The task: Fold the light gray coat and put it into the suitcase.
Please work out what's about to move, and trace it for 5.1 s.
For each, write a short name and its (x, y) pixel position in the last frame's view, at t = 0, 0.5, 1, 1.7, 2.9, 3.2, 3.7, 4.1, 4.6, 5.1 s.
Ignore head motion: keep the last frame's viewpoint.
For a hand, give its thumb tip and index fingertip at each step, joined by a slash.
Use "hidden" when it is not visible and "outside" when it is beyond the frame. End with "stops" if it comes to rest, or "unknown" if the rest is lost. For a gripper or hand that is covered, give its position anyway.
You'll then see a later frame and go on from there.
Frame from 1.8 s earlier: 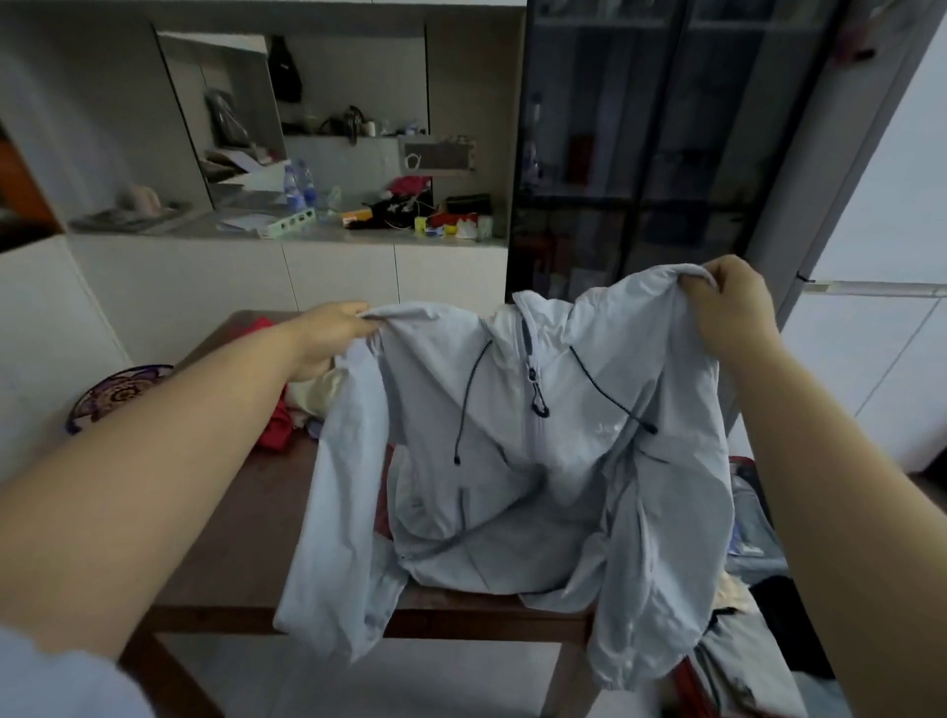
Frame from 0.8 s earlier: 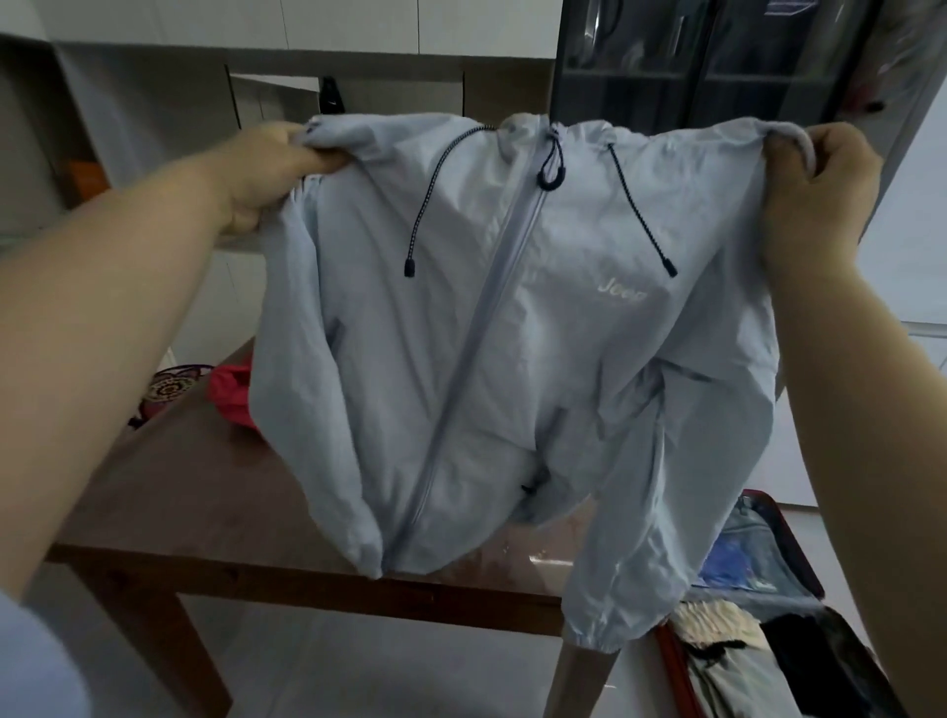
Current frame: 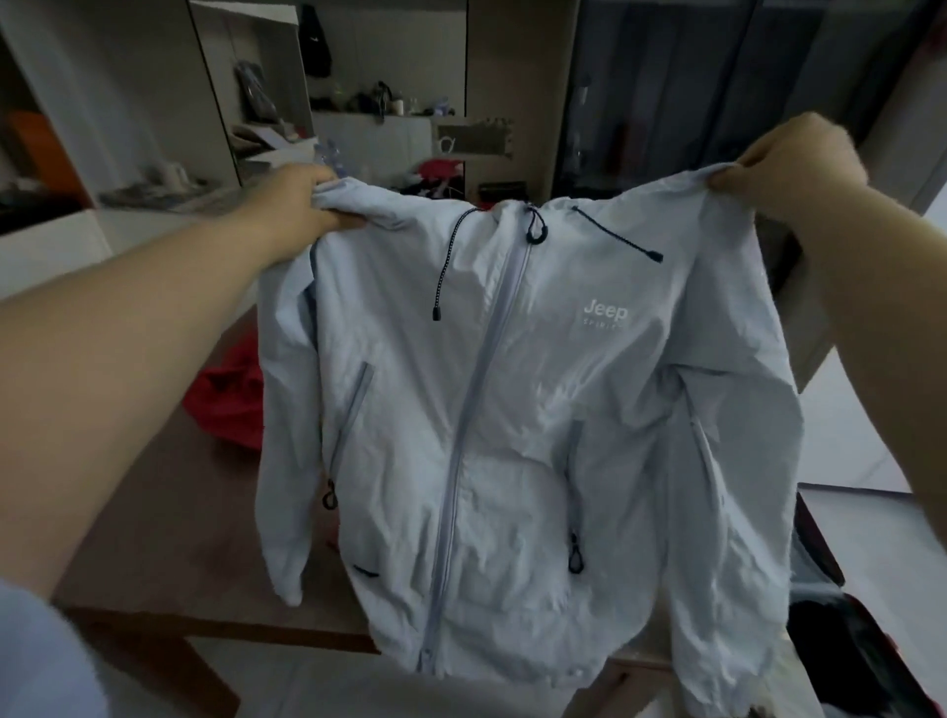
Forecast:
light gray hooded coat: (503, 429) (437, 391) (444, 442) (458, 427) (468, 448) (457, 449) (449, 410) (449, 400) (454, 421) (454, 426)
left hand: (359, 217)/(351, 214) (356, 255)/(346, 258) (404, 353)/(410, 320) (450, 313)/(445, 328) (491, 367)/(469, 372) (469, 370)/(458, 368) (456, 289)/(452, 293) (451, 288)/(447, 306) (471, 344)/(467, 345) (464, 307)/(460, 312)
right hand: (707, 177)/(731, 185) (561, 250)/(569, 240) (481, 373)/(486, 345) (502, 319)/(513, 306) (484, 389)/(491, 405) (497, 352)/(495, 346) (500, 306)/(503, 311) (485, 316)/(481, 323) (503, 312)/(527, 295) (505, 342)/(522, 344)

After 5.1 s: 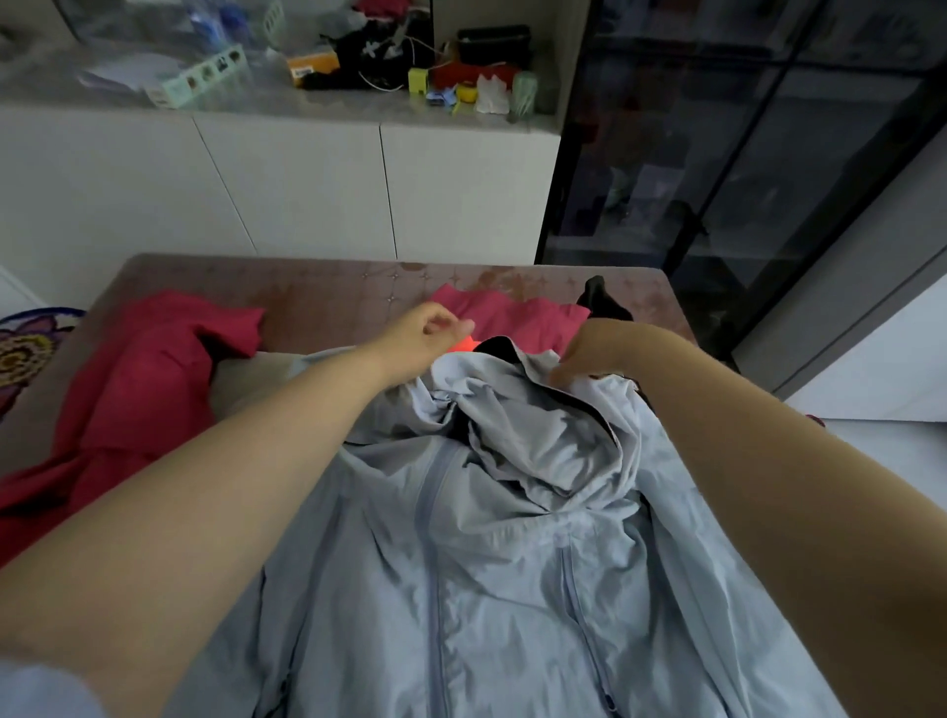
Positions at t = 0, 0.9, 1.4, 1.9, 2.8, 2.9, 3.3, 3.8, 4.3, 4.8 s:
light gray hooded coat: (473, 555) (478, 507) (474, 521) (462, 574) (462, 564) (463, 554) (466, 505) (458, 495) (469, 490) (479, 550)
left hand: (474, 326)/(465, 325) (391, 296)/(420, 262) (470, 347)/(470, 279) (431, 439)/(428, 393) (434, 368)/(427, 327) (396, 383)/(398, 360) (371, 301)/(369, 306) (465, 350)/(469, 316) (466, 371)/(449, 310) (479, 543)/(465, 471)
right hand: (547, 381)/(577, 381) (585, 332)/(598, 321) (522, 520)/(520, 527) (509, 571)/(514, 558) (546, 388)/(549, 348) (569, 403)/(549, 365) (609, 330)/(609, 330) (525, 365)/(534, 359) (475, 457)/(504, 363) (546, 627)/(568, 510)

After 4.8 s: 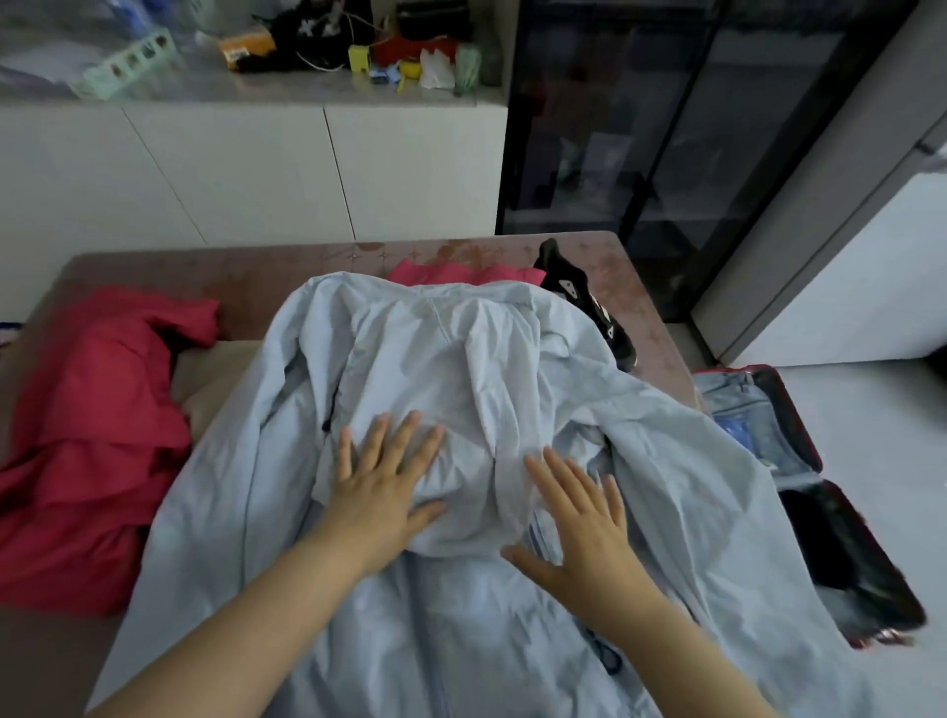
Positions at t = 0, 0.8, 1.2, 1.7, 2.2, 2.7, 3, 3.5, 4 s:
light gray hooded coat: (451, 496) (471, 600) (512, 600) outside (584, 709) (473, 613) (448, 566) (433, 526) (456, 493)
left hand: (452, 492)/(435, 429) (661, 656)/(677, 574) outside/(816, 644) outside (571, 636)/(542, 588) (271, 465)/(266, 444) (177, 393)/(190, 394) (199, 356)/(204, 360) (307, 328)/(282, 308)
right hand: (514, 548)/(531, 449) (790, 709)/(826, 633) outside/(895, 711) outside (780, 698)/(745, 636) (671, 527)/(664, 427) (611, 423)/(620, 347) (578, 345)/(581, 357) (625, 283)/(636, 282)

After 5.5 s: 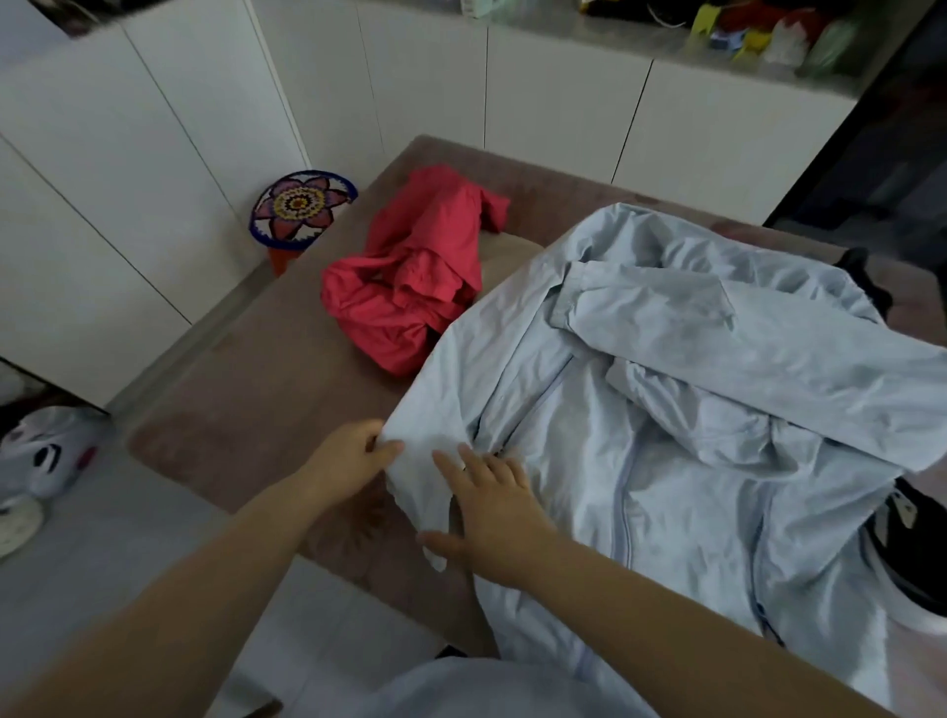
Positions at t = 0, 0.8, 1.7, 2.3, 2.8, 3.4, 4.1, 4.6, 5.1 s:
light gray hooded coat: (666, 452) (669, 452) (691, 425) (684, 415) (687, 410) (680, 415) (697, 409) (692, 430) (664, 473)
left hand: (411, 443)/(393, 460) (529, 357)/(542, 307) (582, 268)/(568, 263) (643, 212)/(654, 181) (673, 327)/(664, 270) (678, 321)/(686, 304) (728, 354)/(742, 304) (625, 433)/(643, 388) (536, 589)/(564, 533)
right hand: (420, 525)/(438, 439) (759, 396)/(778, 388) outside (933, 327)/outside (928, 373)/outside (752, 383)/(773, 345) (766, 354)/(778, 316) (780, 487)/(803, 435) outside/(817, 684)

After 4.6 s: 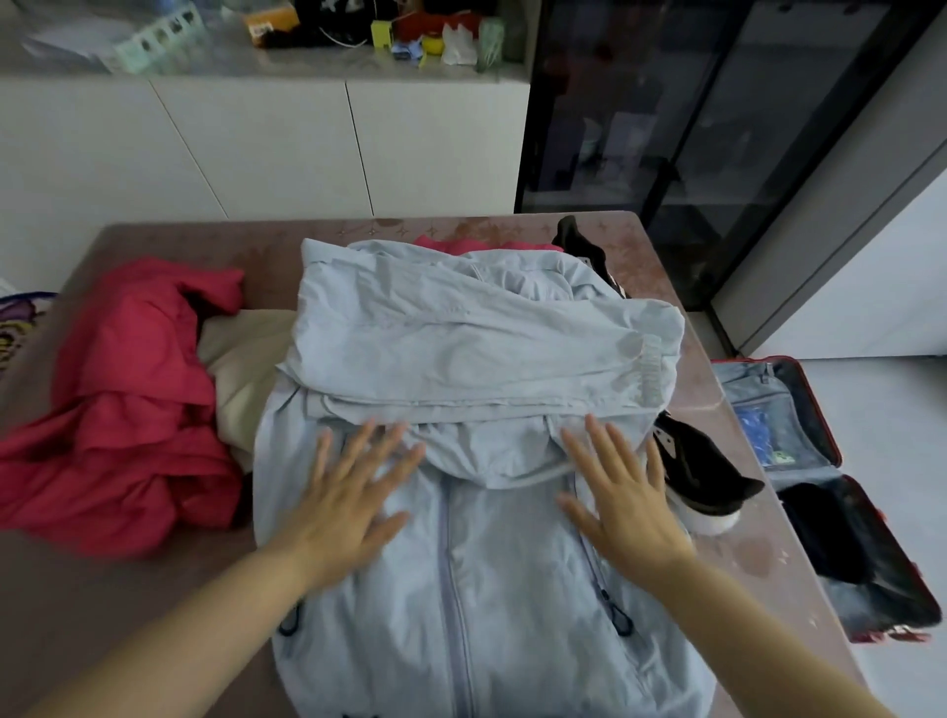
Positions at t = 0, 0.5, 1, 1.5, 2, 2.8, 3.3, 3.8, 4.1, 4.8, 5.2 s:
light gray hooded coat: (473, 466) (467, 522) (484, 534) (491, 549) (484, 537) (473, 474) (479, 476) (484, 445) (472, 430) (472, 387) (474, 345)
left hand: (411, 503)/(418, 441) outside/(401, 636) outside (346, 691)/outside (325, 523)/(316, 544) (326, 636)/(314, 633) (261, 491)/(269, 497) (297, 437)/(293, 444) (274, 441)/(276, 447) (195, 304)/(182, 289) (276, 219)/(281, 210)
right hand: (560, 488)/(566, 422) outside/(659, 649) outside outside/(660, 716) (668, 633)/(656, 572) (667, 623)/(661, 625) outside/(634, 594) (643, 694)/(661, 563) (695, 621)/(682, 578) (743, 329)/(751, 347) (655, 245)/(663, 257)

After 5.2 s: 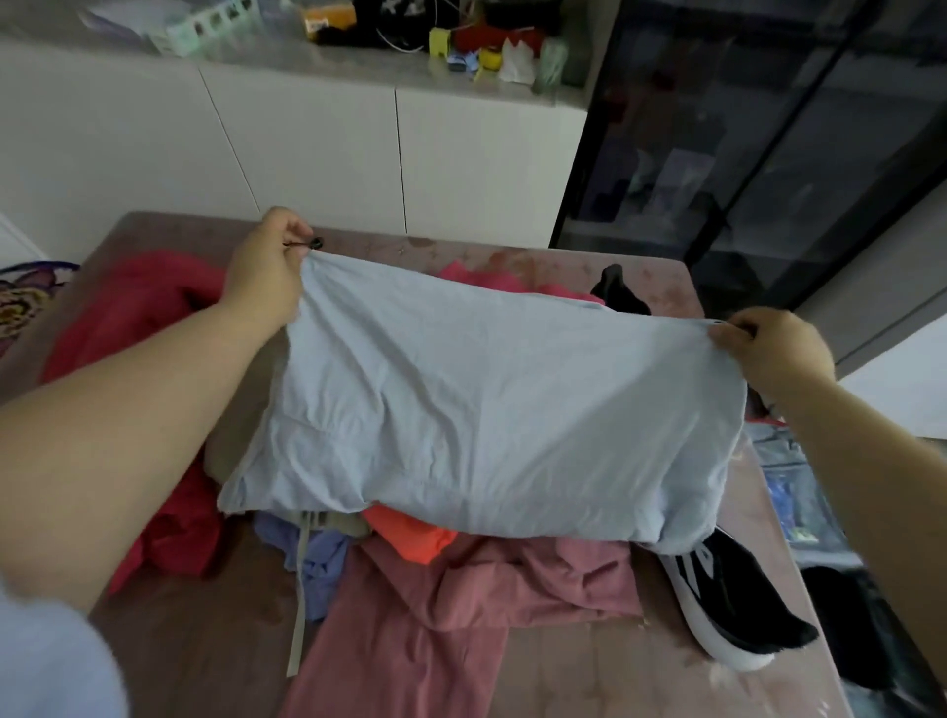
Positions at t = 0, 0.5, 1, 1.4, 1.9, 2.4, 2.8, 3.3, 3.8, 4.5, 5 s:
light gray hooded coat: (496, 407) (487, 410) (493, 410) (493, 406) (500, 421) (495, 415) (499, 419) (513, 471) (459, 535) (419, 698) (399, 593)
left hand: (297, 243)/(303, 232) (329, 286)/(337, 274) (408, 320)/(411, 275) (457, 404)/(459, 342) (516, 464)/(501, 394) (649, 537)/(639, 449) (633, 477)/(617, 477) (661, 563)/(653, 468) (416, 604)/(419, 636) outside/(283, 689) (227, 536)/(229, 575)
right hand: (716, 322)/(721, 334) (607, 353)/(625, 320) (583, 411)/(606, 358) (556, 420)/(589, 350) (608, 565)/(611, 454) (666, 484)/(628, 461) (649, 514)/(645, 470) (669, 511)/(684, 527) outside/(535, 557) (476, 598)/(470, 587) (401, 672)/(381, 560)

